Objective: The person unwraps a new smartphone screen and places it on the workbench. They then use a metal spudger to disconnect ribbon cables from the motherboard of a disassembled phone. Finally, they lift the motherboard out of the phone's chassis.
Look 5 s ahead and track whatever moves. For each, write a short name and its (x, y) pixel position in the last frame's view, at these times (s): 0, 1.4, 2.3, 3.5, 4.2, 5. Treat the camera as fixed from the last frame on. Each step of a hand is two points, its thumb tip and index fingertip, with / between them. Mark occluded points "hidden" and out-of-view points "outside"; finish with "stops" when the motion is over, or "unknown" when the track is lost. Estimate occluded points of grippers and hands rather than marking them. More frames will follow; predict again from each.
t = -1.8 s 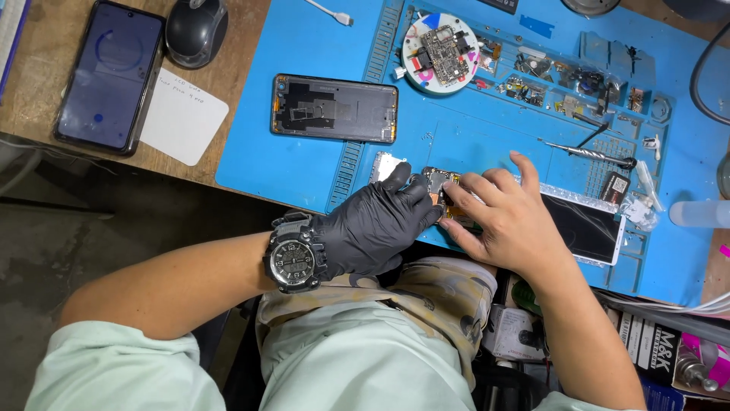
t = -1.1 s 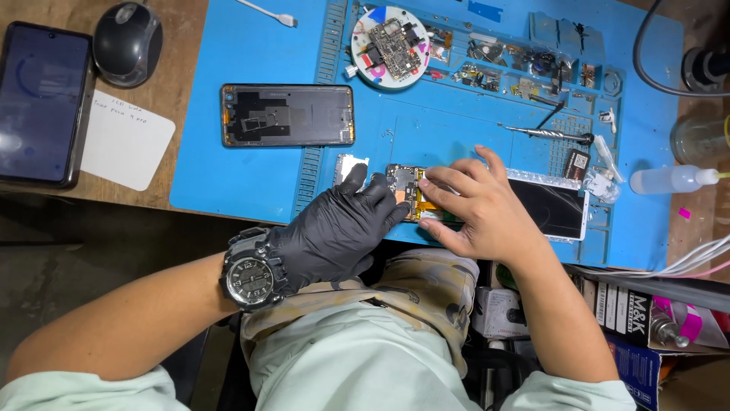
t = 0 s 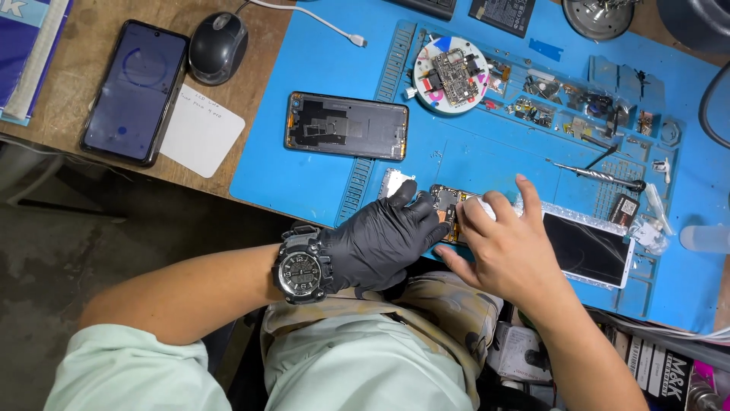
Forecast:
left hand: (421, 221)/(439, 210) (406, 238)/(447, 227) (419, 248)/(436, 209) (437, 261)/(446, 207) (442, 240)/(445, 208) (430, 234)/(439, 208)
right hand: (442, 245)/(459, 210) (451, 257)/(460, 210) (426, 258)/(463, 227) (453, 352)/(457, 316) (526, 329)/(530, 307) (558, 274)/(570, 213)

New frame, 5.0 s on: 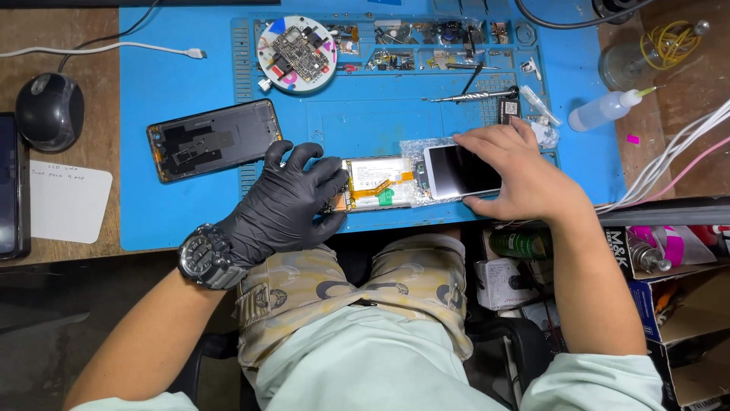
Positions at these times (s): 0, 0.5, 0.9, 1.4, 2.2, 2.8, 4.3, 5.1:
slim silver metal tool (tweezers/spudger): (473, 97) (473, 97) (465, 99) (431, 225) (404, 233) stops
left hand: (340, 211)/(338, 183) (354, 231)/(345, 177) (354, 241)/(346, 178) (357, 244)/(344, 196) (367, 230)/(349, 180) (379, 221)/(349, 178) stops
right hand: (469, 202)/(456, 141) (483, 153)/(481, 116) (474, 103)/(466, 93) (449, 235)/(437, 219) (408, 238)/(407, 232) (405, 235)/(406, 231) stops

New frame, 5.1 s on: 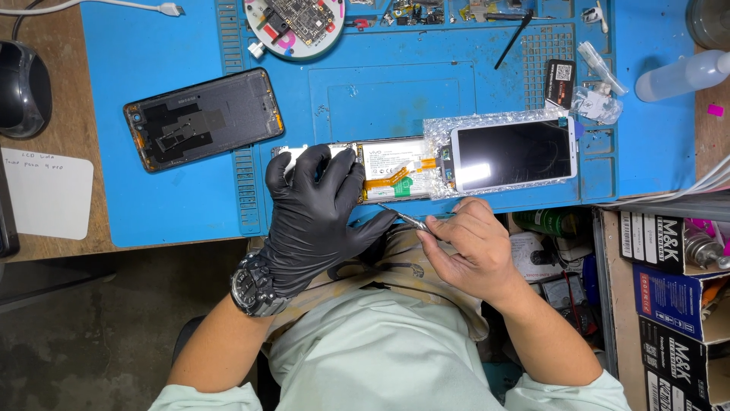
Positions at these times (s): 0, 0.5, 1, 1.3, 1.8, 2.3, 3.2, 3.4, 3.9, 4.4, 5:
slim silver metal tool (tweezers/spudger): (421, 225) (420, 226) (419, 225) (419, 225) (419, 224) (420, 224) (420, 226) (420, 226) (467, 226) (622, 128) (612, 128)
left hand: (393, 215)/(364, 167) (399, 217)/(363, 165) (396, 221)/(362, 167) (396, 223)/(362, 165) (394, 221)/(362, 167) (398, 222)/(363, 165) (397, 219)/(364, 166) (397, 217)/(363, 168) (392, 222)/(363, 176) (371, 216)/(364, 175) (363, 209)/(365, 172)
right hand: (422, 228)/(426, 224) (424, 229)/(425, 225) (424, 229)/(425, 224) (423, 228)/(425, 224) (422, 228)/(425, 224) (422, 228)/(425, 224) (424, 229)/(425, 225) (424, 229)/(426, 224) (470, 233)/(473, 224) (621, 141)/(627, 122) (616, 141)/(619, 128)

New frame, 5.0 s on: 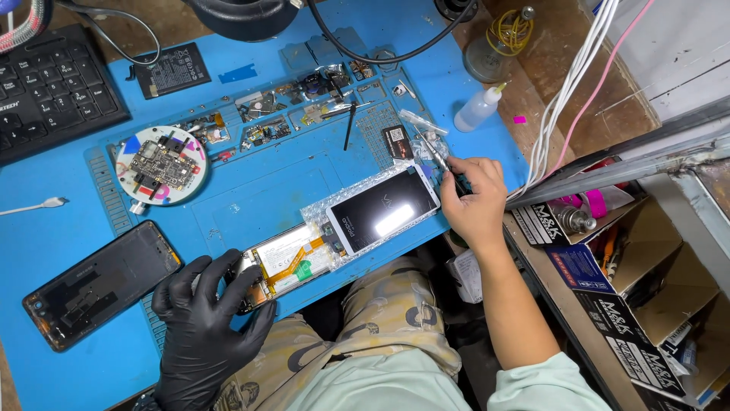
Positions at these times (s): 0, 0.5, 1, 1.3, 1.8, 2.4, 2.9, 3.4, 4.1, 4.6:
left hand: (271, 302)/(258, 272) (274, 302)/(257, 272) (275, 302)/(259, 272) (274, 300)/(256, 272) (272, 299)/(255, 274) (268, 300)/(235, 262) stops

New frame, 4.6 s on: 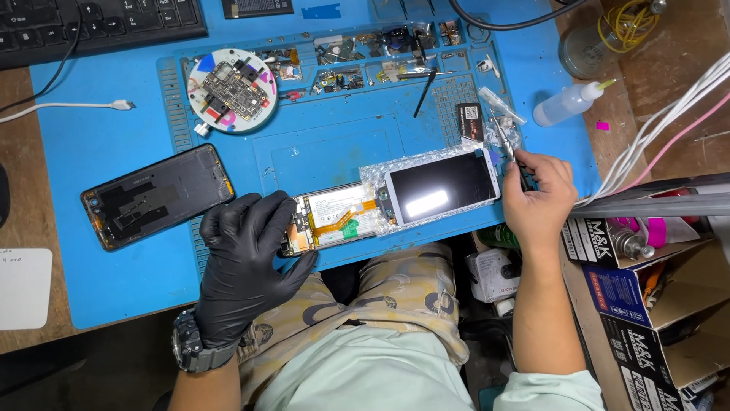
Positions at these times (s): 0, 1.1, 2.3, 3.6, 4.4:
left hand: (315, 251)/(291, 204) (313, 248)/(303, 219) (315, 249)/(303, 216) (314, 248)/(302, 215) (310, 249)/(300, 237)

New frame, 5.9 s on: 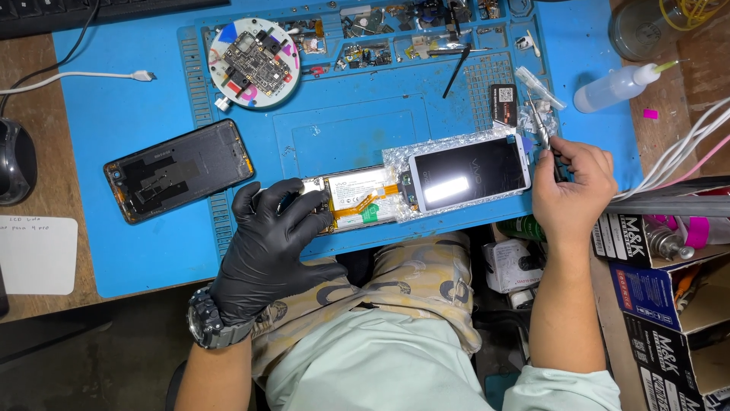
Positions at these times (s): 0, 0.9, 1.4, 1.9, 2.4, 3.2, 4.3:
left hand: (348, 272)/(330, 214) (342, 251)/(327, 217) (339, 254)/(326, 216) (340, 247)/(320, 219) (341, 250)/(319, 217) stops
right hand: (548, 151)/(552, 138) (547, 151)/(551, 138) (510, 241)/(504, 238) (383, 225)/(347, 223) (370, 220)/(336, 210) (379, 212)/(343, 209) (380, 211)/(342, 208)

